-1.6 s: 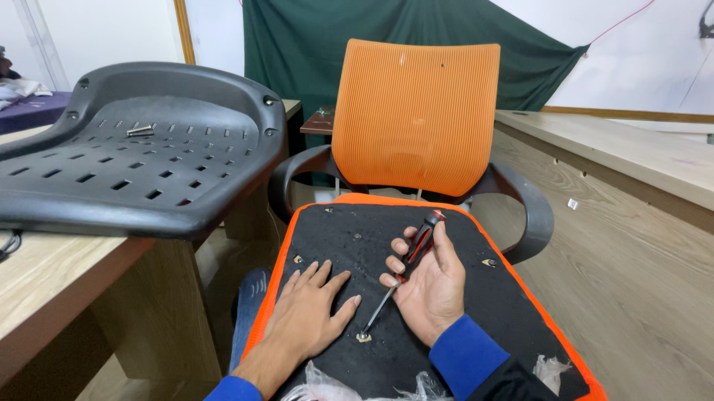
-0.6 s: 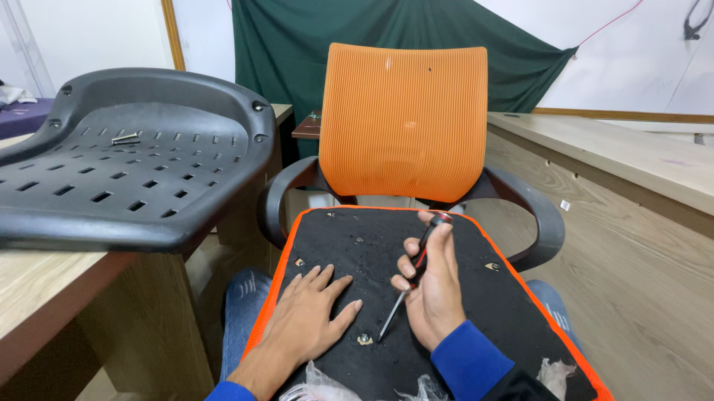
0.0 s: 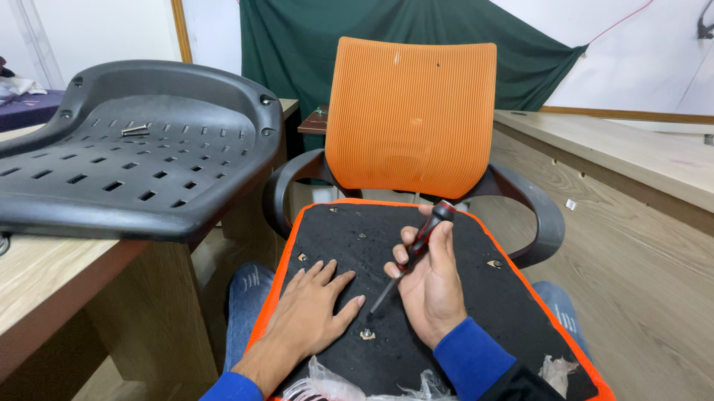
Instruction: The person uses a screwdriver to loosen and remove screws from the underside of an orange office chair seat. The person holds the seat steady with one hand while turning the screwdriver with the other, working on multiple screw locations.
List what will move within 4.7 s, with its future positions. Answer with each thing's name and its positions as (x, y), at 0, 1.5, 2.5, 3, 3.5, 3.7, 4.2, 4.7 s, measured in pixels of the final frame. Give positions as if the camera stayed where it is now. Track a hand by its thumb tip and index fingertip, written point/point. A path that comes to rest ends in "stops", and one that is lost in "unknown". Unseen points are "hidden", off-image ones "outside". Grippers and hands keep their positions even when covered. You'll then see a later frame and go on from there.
red and black screwdriver: (414, 254) (397, 259) (401, 252) stops
right hand: (449, 224)/(421, 213) (429, 221)/(388, 238) (438, 216)/(398, 231) (442, 216)/(400, 233) (441, 214)/(403, 231) (441, 218)/(405, 230) (431, 219)/(398, 229) (442, 215)/(399, 232)

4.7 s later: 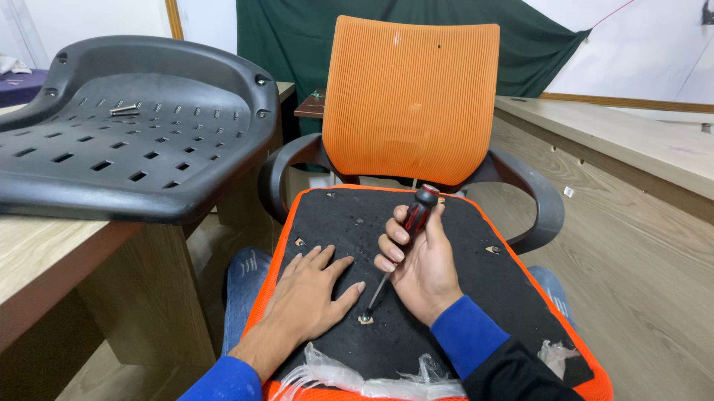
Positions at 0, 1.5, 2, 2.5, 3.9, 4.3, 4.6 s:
red and black screwdriver: (405, 239) (514, 252) (534, 240) (533, 209) (520, 206) (526, 208) (526, 209)
left hand: (358, 288)/(346, 257) (331, 257)/(298, 235) (370, 266)/(342, 236) (489, 317)/(462, 278) (499, 319)/(488, 289) (495, 319)/(485, 287) (492, 317)/(484, 289)
right hand: (444, 198)/(400, 215) (490, 253)/(505, 258) (510, 232)/(520, 234) (527, 194)/(529, 181) (512, 199)/(534, 159) (517, 204)/(538, 166) (520, 205)/(541, 165)

